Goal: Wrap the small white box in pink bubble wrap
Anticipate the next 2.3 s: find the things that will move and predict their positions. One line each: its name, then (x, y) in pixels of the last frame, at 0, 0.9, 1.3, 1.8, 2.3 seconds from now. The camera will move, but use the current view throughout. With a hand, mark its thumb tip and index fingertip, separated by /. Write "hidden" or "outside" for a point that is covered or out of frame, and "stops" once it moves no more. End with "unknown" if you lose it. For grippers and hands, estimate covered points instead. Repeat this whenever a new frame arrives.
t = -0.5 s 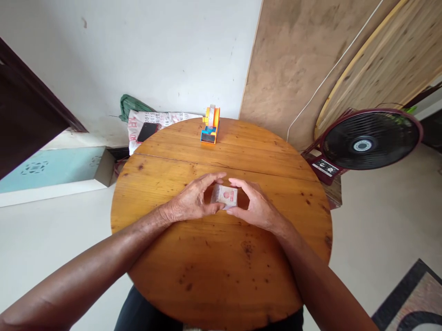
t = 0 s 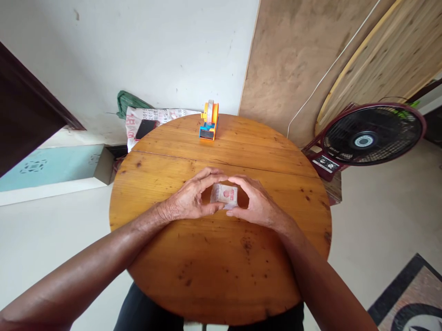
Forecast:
left hand: (221, 205)/(230, 180) (219, 200)/(226, 190) stops
right hand: (229, 210)/(226, 181) (229, 211)/(227, 185) (232, 200)/(231, 194) (231, 192)/(229, 195) (235, 189)/(230, 192)

